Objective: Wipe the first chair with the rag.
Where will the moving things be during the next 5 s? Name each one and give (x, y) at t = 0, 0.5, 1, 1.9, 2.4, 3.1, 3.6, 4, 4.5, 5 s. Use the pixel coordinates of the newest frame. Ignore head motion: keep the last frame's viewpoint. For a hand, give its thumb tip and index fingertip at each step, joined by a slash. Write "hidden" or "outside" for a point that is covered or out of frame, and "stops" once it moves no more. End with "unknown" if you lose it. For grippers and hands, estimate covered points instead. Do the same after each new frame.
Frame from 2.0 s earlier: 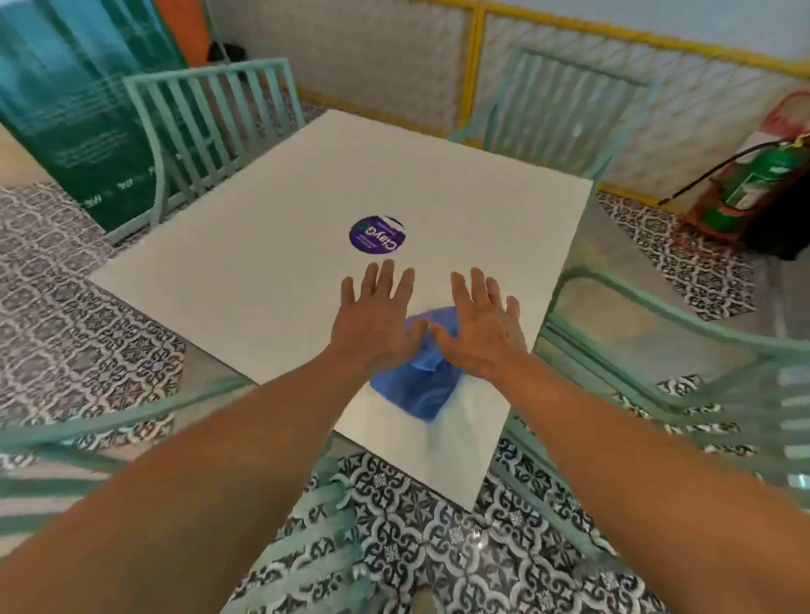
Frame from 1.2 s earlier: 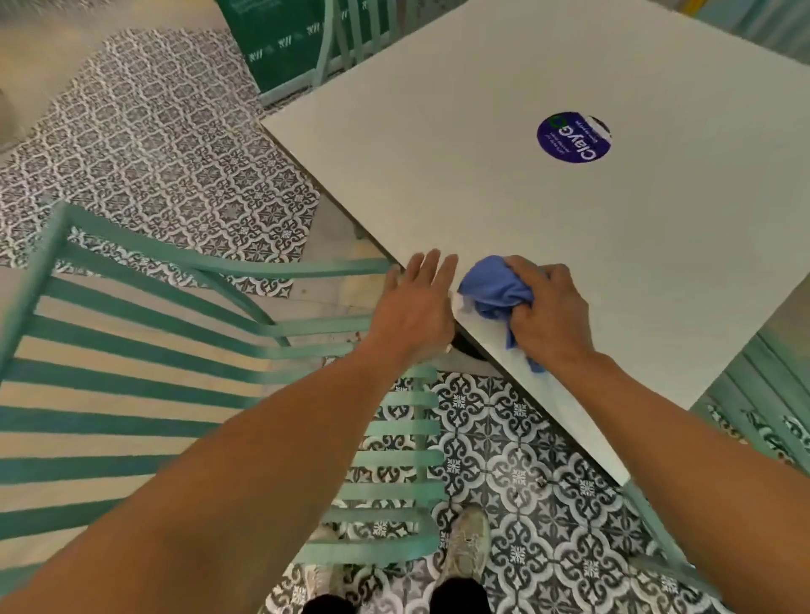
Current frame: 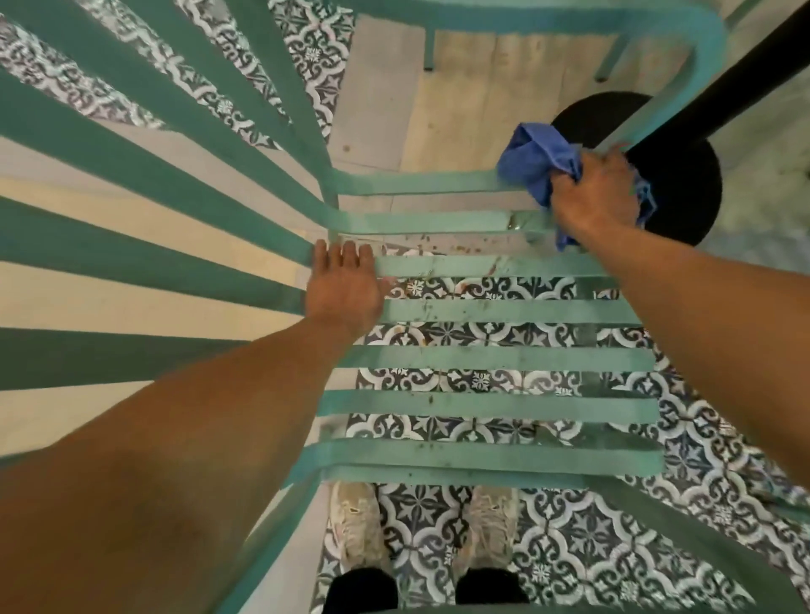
blue rag: (544, 165) (391, 203) (560, 224) (392, 280) (458, 331) (424, 389) (573, 445) (351, 425) (373, 398) (557, 330)
left hand: (387, 274)/(362, 241) (367, 287)/(364, 256) (376, 276)/(356, 258) (372, 285)/(357, 267) (377, 276)/(356, 259) stops
right hand: (565, 168)/(577, 159) (340, 222)/(339, 187) (557, 241)/(559, 222) (389, 339)/(384, 305) (433, 374)/(419, 345) (419, 420)/(397, 392) (591, 486)/(579, 469) (371, 460)/(359, 445) (386, 407)/(373, 376) (575, 334)/(584, 326)

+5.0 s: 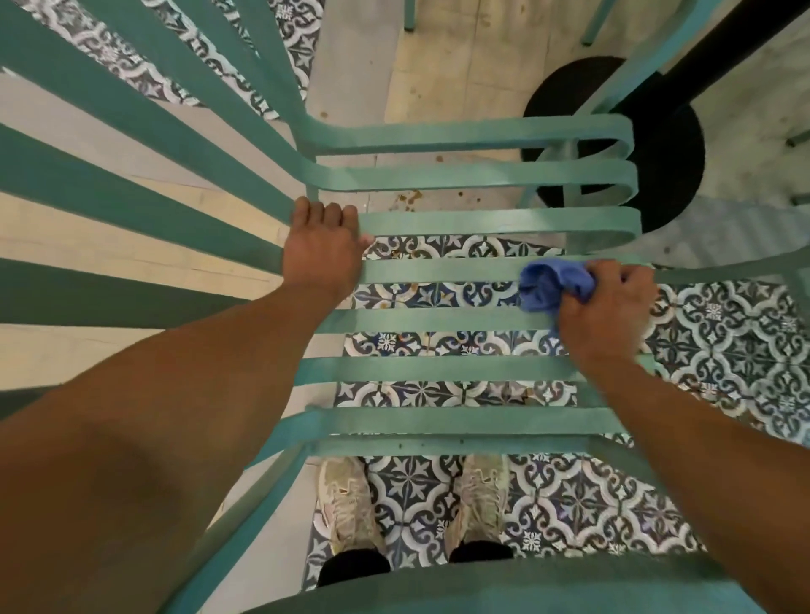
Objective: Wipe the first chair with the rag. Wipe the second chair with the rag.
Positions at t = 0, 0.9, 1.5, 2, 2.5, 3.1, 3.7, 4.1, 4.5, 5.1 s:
blue rag: (554, 286) (379, 234) outside hidden hidden hidden hidden hidden outside outside
left hand: (362, 235)/(339, 218) (349, 258)/(339, 230) outside/(752, 345) unknown
right hand: (573, 289)/(581, 283) (381, 243)/(373, 225) outside unknown

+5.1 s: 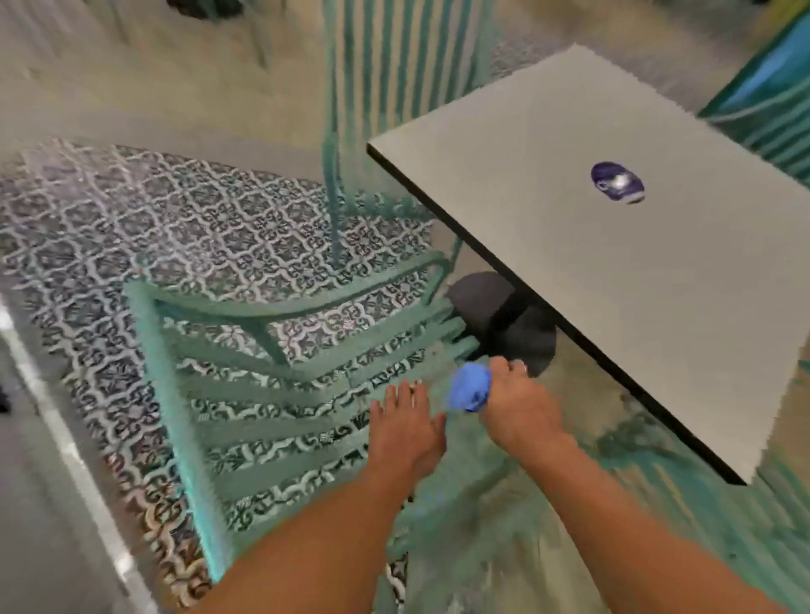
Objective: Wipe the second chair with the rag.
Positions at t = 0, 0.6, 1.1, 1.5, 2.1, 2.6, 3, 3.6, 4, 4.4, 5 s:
blue rag: (470, 387) (402, 341) (393, 340) (433, 324) (443, 328) (392, 381) (359, 404) (367, 457) (479, 402) (381, 504) (372, 528)
left hand: (443, 411)/(418, 390) (359, 424)/(346, 402) (351, 418)/(335, 402) (350, 415)/(334, 403) (351, 417)/(334, 408) (352, 416)/(334, 411) (345, 421)/(336, 415) (351, 414)/(334, 411) stops
right hand: (487, 394)/(493, 366) (412, 335)/(405, 327) (386, 352)/(393, 331) (438, 337)/(441, 310) (449, 337)/(450, 326) (403, 395)/(395, 387) (366, 420)/(357, 413) (377, 476)/(363, 470) (493, 419)/(478, 406) (403, 520)/(381, 519) (395, 544)/(379, 546)

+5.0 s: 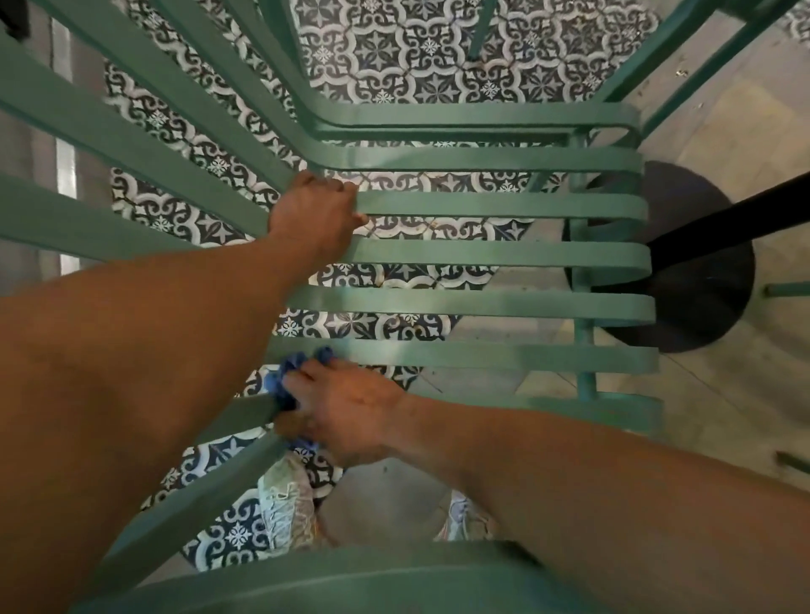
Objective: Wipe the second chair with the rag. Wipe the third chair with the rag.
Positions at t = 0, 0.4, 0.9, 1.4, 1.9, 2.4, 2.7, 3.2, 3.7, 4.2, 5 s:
blue rag: (294, 384) (562, 360) (532, 284) (419, 253) (365, 204) (460, 335) (591, 393) hidden hidden hidden hidden
left hand: (362, 212)/(338, 195) (365, 210)/(341, 190) (364, 214)/(340, 194) (367, 212)/(348, 191) (354, 218)/(340, 201) (404, 249)/(397, 204) (539, 344)/(538, 267) unknown
right hand: (313, 428)/(289, 415) (565, 366)/(573, 355) (553, 262)/(561, 250) (428, 234)/(434, 237) (367, 174)/(370, 164) (490, 349)/(489, 323) (618, 400)/(651, 345) unknown

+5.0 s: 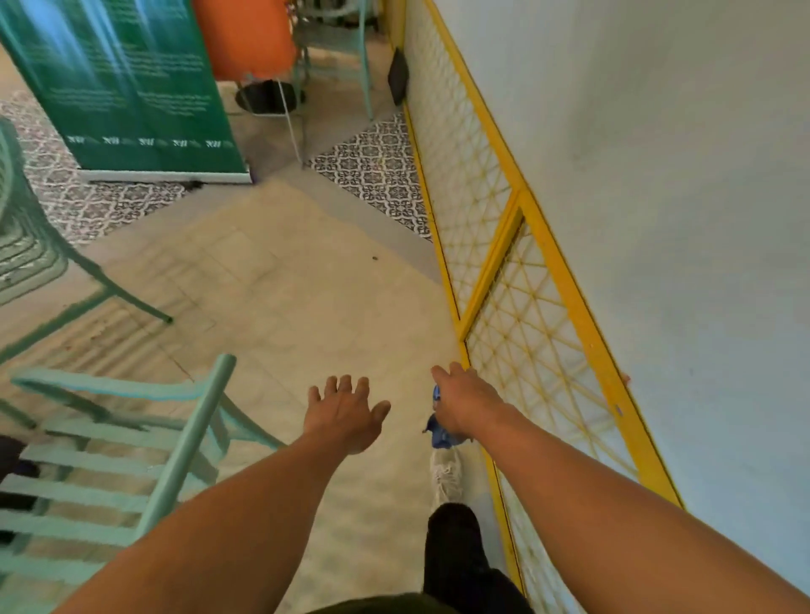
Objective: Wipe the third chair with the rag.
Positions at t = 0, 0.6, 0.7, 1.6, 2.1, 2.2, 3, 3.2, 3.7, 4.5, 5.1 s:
blue rag: (440, 425) (350, 260) (320, 255) outside outside outside outside (83, 603) (4, 544) (159, 505) (160, 483)
left hand: (386, 399)/(364, 375) (305, 255)/(276, 261) (275, 254)/(246, 264) (30, 473)/(35, 522) (125, 561)/(124, 589) (137, 565)/(141, 594) (136, 576)/(142, 607) (142, 573)/(146, 601) (132, 572)/(138, 603) stops
right hand: (440, 403)/(438, 368) (340, 245)/(321, 238) (307, 243)/(290, 238) outside outside outside outside (87, 590)/(82, 603) (25, 529)/(13, 538) (189, 507)/(190, 520) (172, 470)/(173, 481)

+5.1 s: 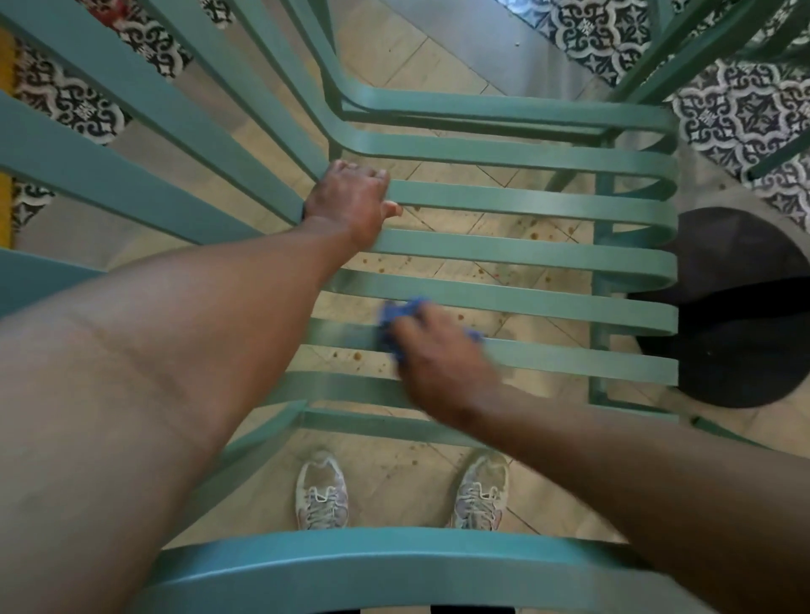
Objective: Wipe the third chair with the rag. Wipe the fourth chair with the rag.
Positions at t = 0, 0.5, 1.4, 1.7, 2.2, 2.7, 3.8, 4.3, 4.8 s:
blue rag: (408, 324) (599, 401) (318, 335) (564, 285) (438, 253) (390, 190) (621, 349) hidden hidden
left hand: (400, 199)/(380, 170) (401, 203)/(380, 175) (402, 198)/(386, 170) (401, 200)/(381, 172) (403, 197)/(384, 167) (388, 219)/(384, 174) (506, 285)/(517, 221) unknown
right hand: (393, 348)/(388, 329) (620, 457)/(583, 412) (325, 334)/(324, 315) (576, 282)/(581, 275) (443, 255)/(457, 250) (383, 193)/(386, 183) (654, 357)/(682, 299) unknown

